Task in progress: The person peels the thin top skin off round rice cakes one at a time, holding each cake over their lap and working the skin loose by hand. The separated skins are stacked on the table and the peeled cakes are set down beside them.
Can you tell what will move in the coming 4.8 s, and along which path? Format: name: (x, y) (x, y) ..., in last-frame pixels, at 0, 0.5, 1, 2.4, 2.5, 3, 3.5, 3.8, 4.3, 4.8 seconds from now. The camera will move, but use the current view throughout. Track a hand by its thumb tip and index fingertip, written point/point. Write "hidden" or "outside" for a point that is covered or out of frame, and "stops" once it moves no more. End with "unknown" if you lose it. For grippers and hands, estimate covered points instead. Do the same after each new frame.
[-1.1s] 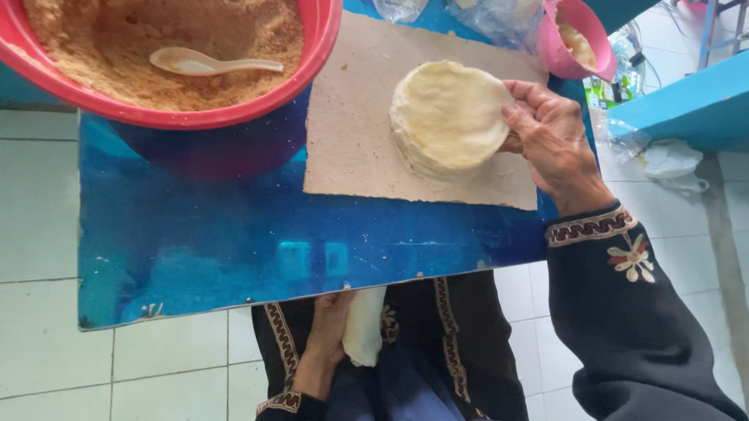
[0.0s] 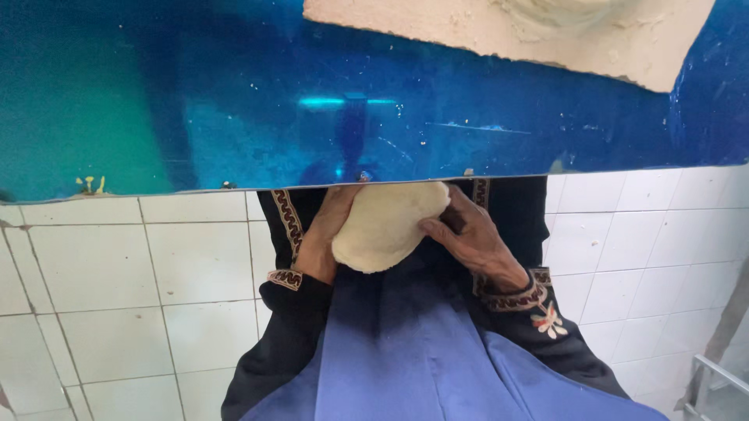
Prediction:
round white rice cake: (387, 223) (438, 216) (460, 247) (467, 239) (468, 243) (458, 244) stops
left hand: (371, 162)/(379, 151) (396, 227)/(403, 211) (442, 271)/(447, 265) (463, 258)/(458, 252) (456, 256)/(451, 252) (455, 261)/(453, 248) (465, 264)/(459, 248) (461, 262)/(454, 240) (454, 258)/(453, 251) (454, 263)/(452, 255)
right hand: (421, 216)/(423, 182) (472, 222)/(460, 203) (490, 263)/(516, 223) (484, 259)/(477, 255) (491, 256)/(481, 253) (477, 266)/(468, 261) (475, 265)/(466, 261) (471, 265)/(464, 260) (469, 266)/(464, 260) (467, 264)/(466, 253)

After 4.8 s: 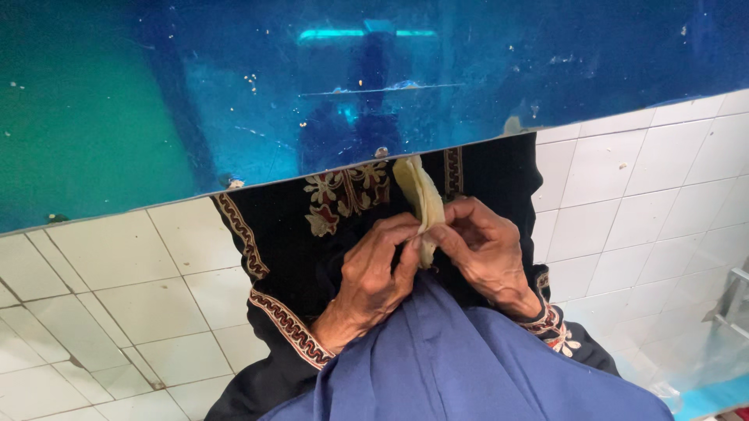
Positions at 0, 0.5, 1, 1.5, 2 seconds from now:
round white rice cake: (425, 207) (414, 211) (419, 220) (410, 230) (403, 207)
left hand: (415, 237)/(411, 229) (423, 236)/(400, 218) (414, 242)/(403, 227) (414, 239)/(399, 212) (396, 249)/(393, 238)
right hand: (438, 231)/(439, 218) (424, 246)/(428, 235) (435, 238)/(434, 220) (428, 254)/(432, 249) (428, 231)/(428, 205)

